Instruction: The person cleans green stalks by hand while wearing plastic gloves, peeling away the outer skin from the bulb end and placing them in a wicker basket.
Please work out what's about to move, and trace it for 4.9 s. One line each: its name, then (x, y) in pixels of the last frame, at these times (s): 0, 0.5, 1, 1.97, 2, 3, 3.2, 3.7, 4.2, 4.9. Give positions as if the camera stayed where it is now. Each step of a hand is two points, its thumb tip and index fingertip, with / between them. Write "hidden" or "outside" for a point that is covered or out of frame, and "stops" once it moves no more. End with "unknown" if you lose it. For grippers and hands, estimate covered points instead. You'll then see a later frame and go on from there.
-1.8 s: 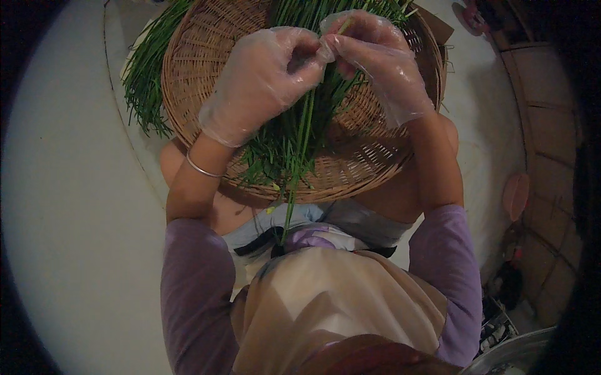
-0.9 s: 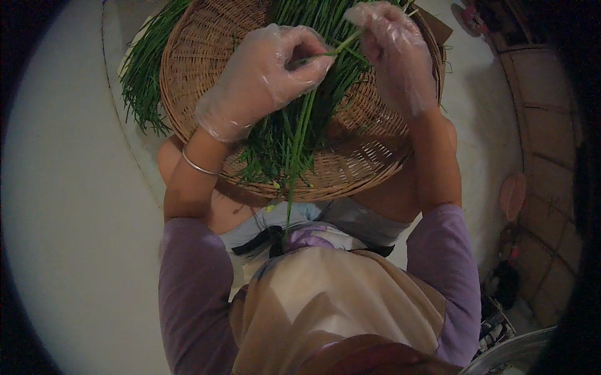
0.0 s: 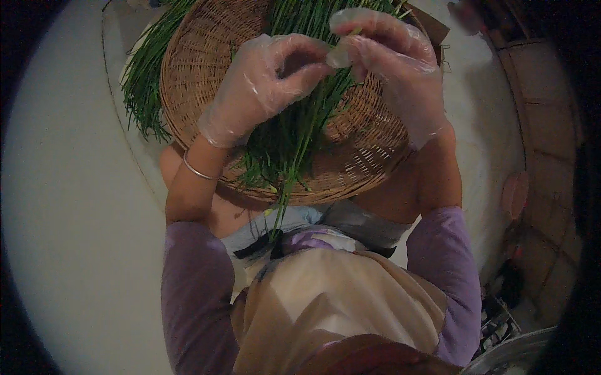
green chive stalk: (317, 97) (315, 97) (317, 86) (301, 62) (301, 62) (300, 38) (297, 36) (294, 36) (297, 36) (303, 33)
left hand: (326, 72)/(322, 57) (324, 69)/(320, 55) (310, 39)/(341, 57) (256, 29)/outside (232, 14)/outside (271, 42)/(287, 11) (289, 19)/(310, 6) (282, 40)/(289, 7) (262, 38)/(301, 7) (298, 28)/(316, 14)
right hand: (362, 37)/(343, 26) (364, 46)/(348, 36) (386, 1)/(363, 8) (316, 39)/(283, 62) (317, 41)/(281, 66) (350, 29)/(314, 28) (357, 18)/outside (306, 67)/(309, 50) (322, 55)/(307, 42) (432, 10)/(419, 2)

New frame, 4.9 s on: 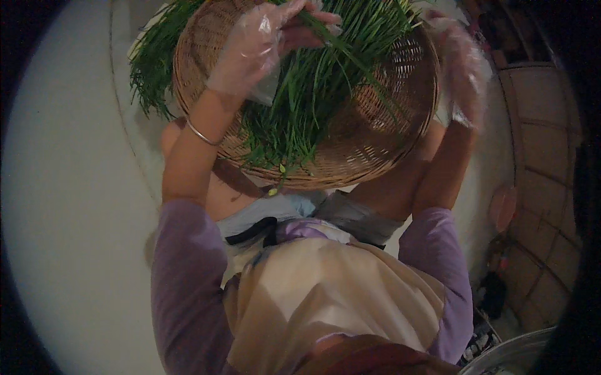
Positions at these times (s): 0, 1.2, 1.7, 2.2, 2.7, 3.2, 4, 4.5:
green chive stalk: (321, 30) (292, 17) (282, 13) (282, 12) (273, 7) (277, 8) (272, 12) (271, 17)
left hand: (319, 25)/(334, 14) outside/(313, 5) outside outside outside outside outside outside
right hand: (439, 23)/(427, 15) (315, 42)/(305, 53) (317, 58)/(303, 54) (324, 59)/(307, 57) (368, 47)/(343, 49) (406, 48)/(370, 41) (423, 31)/(400, 29) (470, 34)/(474, 23)

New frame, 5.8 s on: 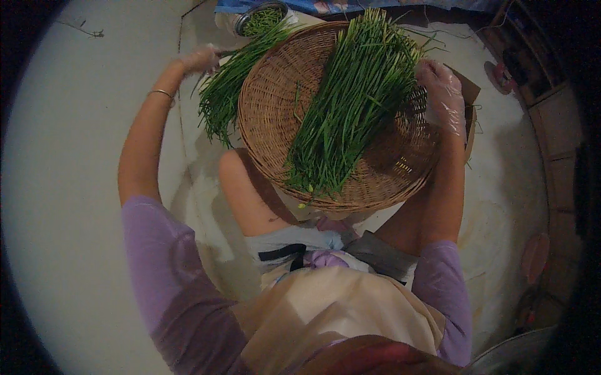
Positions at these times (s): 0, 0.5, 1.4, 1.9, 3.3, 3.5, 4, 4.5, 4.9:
green chive stalk: hidden hidden hidden (322, 59) (347, 90) (346, 94) (339, 100) (339, 107) (340, 115)
left hand: (212, 66)/(224, 57) (256, 61)/(256, 54) (347, 53)/(340, 51) (325, 32)/(329, 28) (357, 38)/(351, 43) (354, 59)/(352, 54) (337, 75)/(341, 72) (345, 87)/(342, 81) (356, 97)/(349, 90)
right hand: (422, 67)/(422, 62) (430, 75)/(430, 68) (441, 79)/(438, 65) (442, 82)/(438, 63) (373, 87)/(362, 86) (364, 94)/(358, 94) (375, 94)/(362, 88) (370, 88)/(364, 79) (365, 94)/(364, 90)

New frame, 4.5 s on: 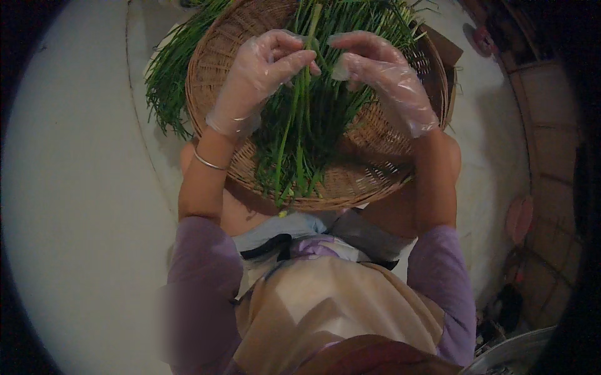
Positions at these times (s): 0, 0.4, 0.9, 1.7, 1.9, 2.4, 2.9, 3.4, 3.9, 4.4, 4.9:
green chive stalk: (302, 86) (305, 96) (308, 98) (305, 95) (305, 94) (297, 94) (307, 99) (312, 88) (307, 93) (303, 102) (299, 100)
left hand: (310, 58)/(304, 49) (326, 71)/(315, 61) (323, 72)/(315, 68) (322, 72)/(321, 66) (321, 68)/(328, 66) (308, 55)/(333, 64) (330, 86)/(335, 63) (337, 82)/(321, 41) (329, 77)/(330, 76) (322, 95)/(324, 98) (317, 75)/(327, 99)
right hand: (347, 60)/(335, 45) (338, 66)/(335, 60) (337, 65)/(332, 69) (374, 39)/(363, 32) (442, 29)/(431, 18) (382, 52)/(364, 40) (342, 57)/(330, 57) (352, 45)/(342, 38) (355, 47)/(345, 51) (356, 55)/(340, 55) (364, 47)/(352, 46)

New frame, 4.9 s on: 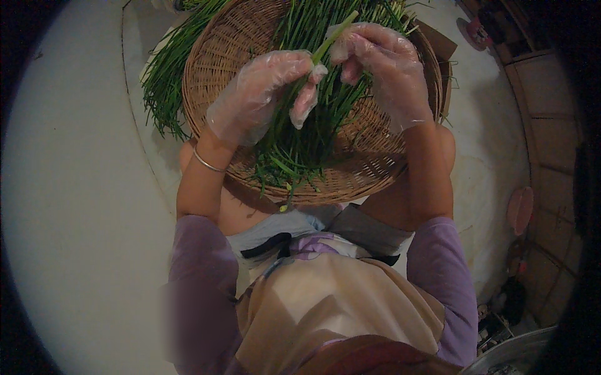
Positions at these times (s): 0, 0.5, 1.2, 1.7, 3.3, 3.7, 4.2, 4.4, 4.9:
green chive stalk: (291, 92) (292, 82) (298, 84) (311, 82) (299, 91) (257, 48) (248, 65) (267, 59) (268, 61)
left hand: (307, 65)/(319, 89) (324, 71)/(324, 52) (315, 79)/(321, 54) (328, 89)/(340, 94) (314, 72)/(331, 86) (266, 53)/(270, 21) (208, 12)/outside (225, 8)/outside (257, 22)/(294, 15)
right hand: (353, 38)/(342, 38) (479, 40)/(464, 27) (386, 38)/(371, 33) (396, 30)/(373, 33) (398, 31)/(365, 36) (321, 76)/(298, 64) (299, 95)/(272, 106) (304, 93)/(277, 102) (313, 110)/(283, 94)

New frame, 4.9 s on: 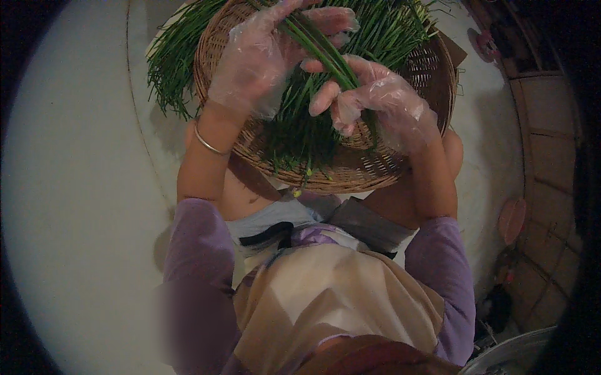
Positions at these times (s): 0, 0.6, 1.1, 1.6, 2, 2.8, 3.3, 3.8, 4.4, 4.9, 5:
green chive stalk: (308, 34) (320, 25) (315, 30) (321, 30) (329, 27) (305, 20) (316, 22) (315, 24) (317, 19) stops
left hand: outside (333, 59)/(369, 33) (327, 16)/(345, 1) (307, 17)/(329, 0) (288, 6)/(327, 1) (295, 4)/(330, 14) (281, 2)/(315, 8) (296, 5)/(324, 12) outside (327, 52)/(359, 32) (327, 59)/(355, 31)
right hand: (352, 85)/(313, 70) (360, 67)/(329, 88) (405, 81)/(368, 63) (414, 77)/(392, 49) (400, 72)/(396, 60) (414, 60)/(412, 47) (491, 50)/(492, 36) (379, 58)/(363, 66) (390, 67)/(366, 70) (370, 61)/(345, 57) (374, 63)/(348, 55)

